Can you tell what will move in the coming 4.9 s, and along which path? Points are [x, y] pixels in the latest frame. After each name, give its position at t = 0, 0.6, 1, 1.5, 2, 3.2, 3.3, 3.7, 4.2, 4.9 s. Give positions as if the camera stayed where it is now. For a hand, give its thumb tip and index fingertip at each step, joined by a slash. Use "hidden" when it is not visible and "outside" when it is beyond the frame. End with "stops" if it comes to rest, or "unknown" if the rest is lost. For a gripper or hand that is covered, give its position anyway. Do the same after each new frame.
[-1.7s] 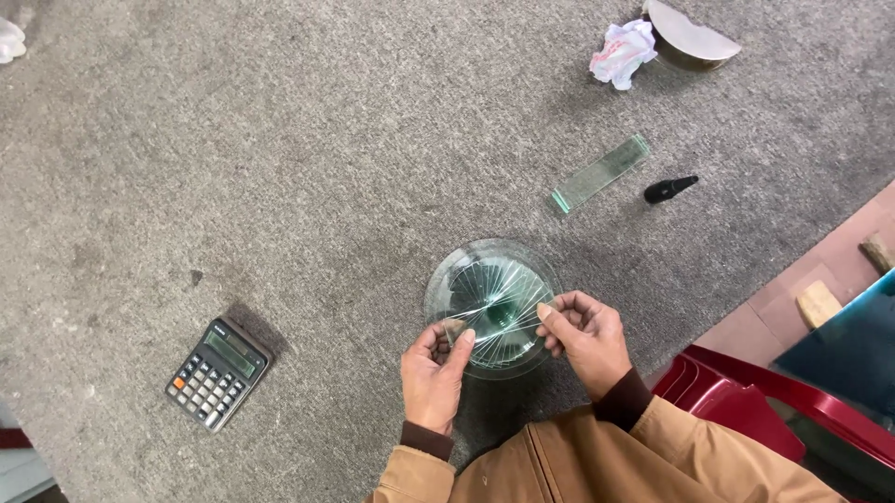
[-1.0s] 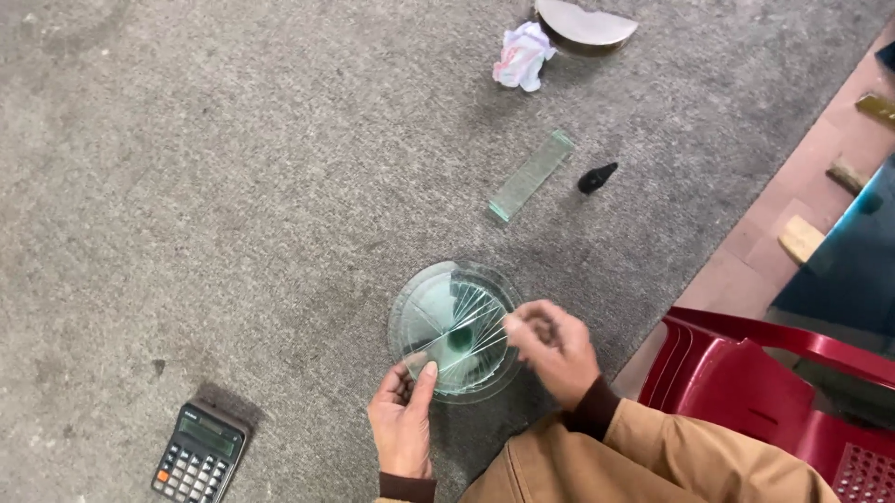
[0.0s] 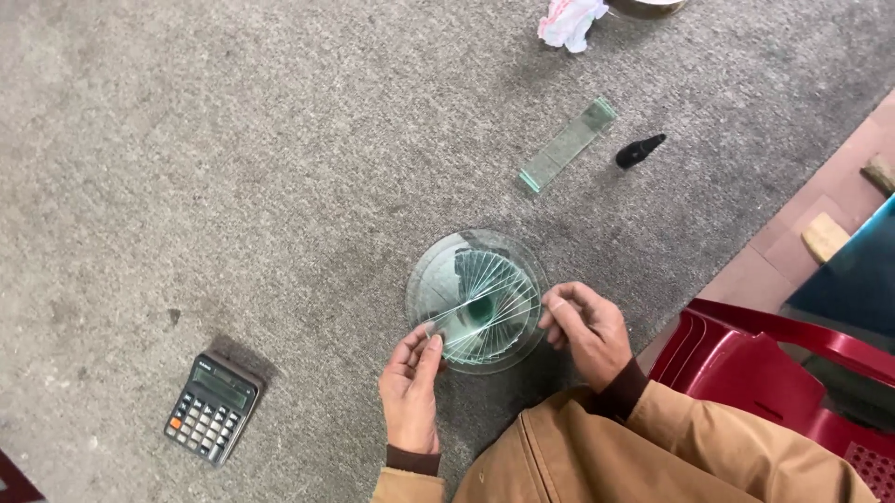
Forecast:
left hand: [439, 342]/[431, 322] [449, 337]/[441, 322] [450, 337]/[441, 322] [449, 336]/[442, 323] [452, 343]/[442, 326] [451, 333]/[442, 320] [451, 330]/[445, 319] [456, 328]/[450, 315] stops
right hand: [553, 300]/[543, 308] [525, 304]/[527, 312] [525, 303]/[527, 312] [526, 303]/[527, 307] [533, 302]/[535, 308] [524, 307]/[529, 309] [517, 310]/[523, 313] [518, 299]/[520, 309] stops

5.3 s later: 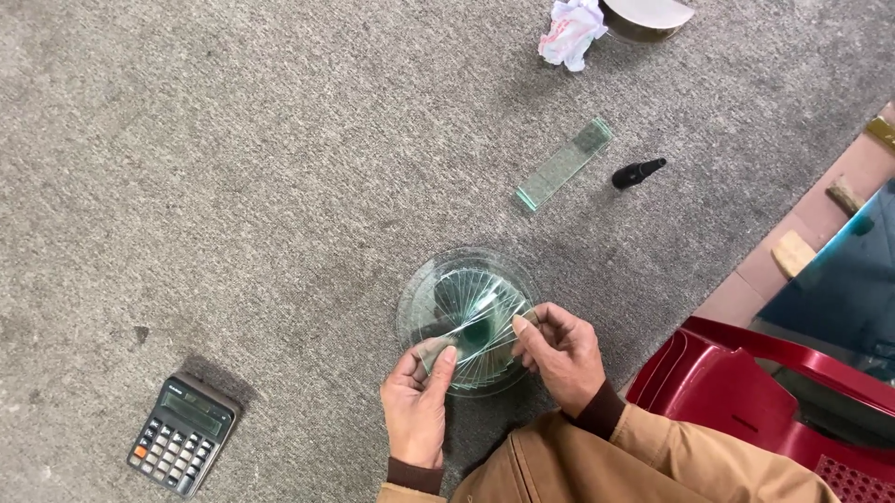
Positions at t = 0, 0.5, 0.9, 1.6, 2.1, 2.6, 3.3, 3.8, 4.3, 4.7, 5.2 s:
left hand: [456, 354]/[449, 343] [456, 355]/[449, 342] [455, 354]/[446, 341] [456, 353]/[449, 340] [457, 353]/[449, 340] [457, 355]/[449, 341] [457, 354]/[448, 340] [457, 354]/[446, 341] [455, 350]/[433, 359] stops
right hand: [515, 323]/[517, 334] [515, 324]/[517, 333] [516, 323]/[517, 335] [516, 323]/[517, 335] [517, 324]/[519, 334] [517, 324]/[519, 334] [516, 324]/[519, 335] [517, 322]/[519, 334] [527, 320]/[532, 329] [529, 318]/[535, 327] [523, 322]/[528, 330]

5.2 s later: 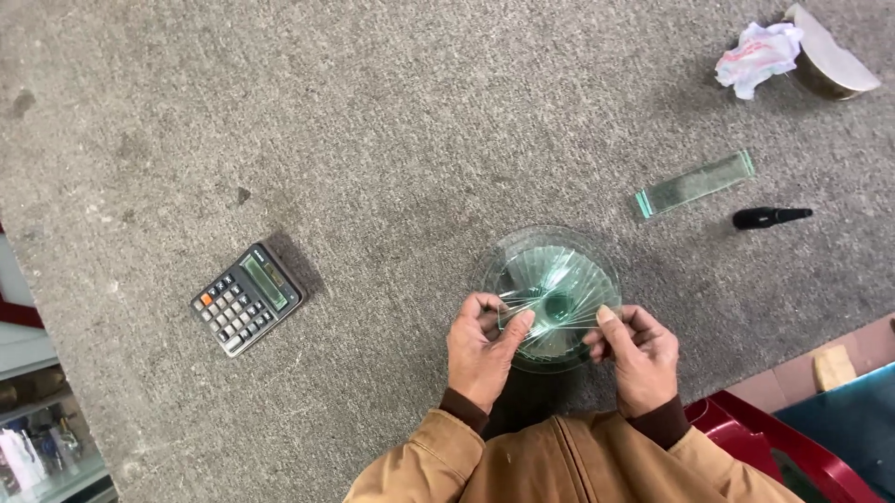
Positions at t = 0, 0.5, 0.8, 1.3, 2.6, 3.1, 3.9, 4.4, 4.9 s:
left hand: [532, 313]/[508, 314] [532, 313]/[510, 313] [532, 313]/[510, 314] [532, 312]/[509, 315] [526, 329]/[505, 299] [528, 324]/[517, 305] [518, 338]/[507, 319] [616, 200]/[612, 179] unknown
right hand: [603, 313]/[603, 322] [603, 311]/[602, 322] [603, 311]/[602, 323] [602, 312]/[604, 321] [628, 324]/[619, 326] [618, 316]/[614, 321] [607, 333]/[606, 337] [783, 198]/[769, 213] [693, 304]/[684, 323]

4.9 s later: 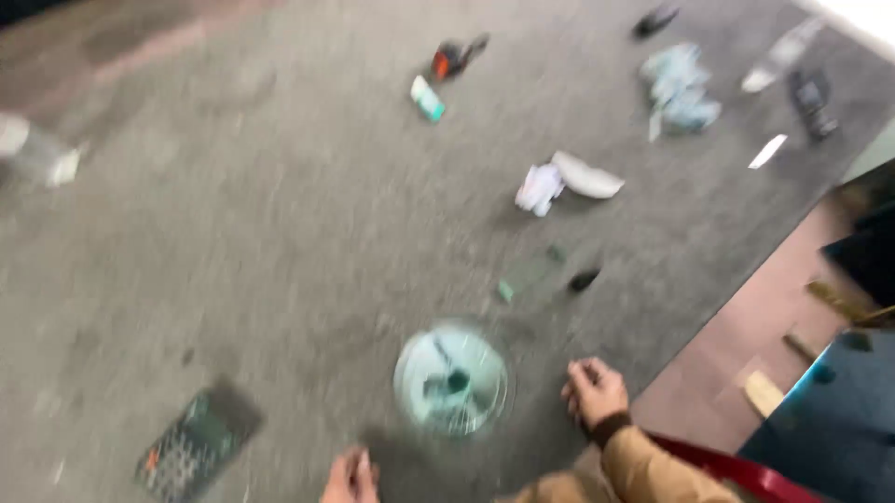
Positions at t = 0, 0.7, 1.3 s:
right hand: [572, 366]/[572, 384] [562, 395]/[565, 406] [553, 375]/[553, 382]

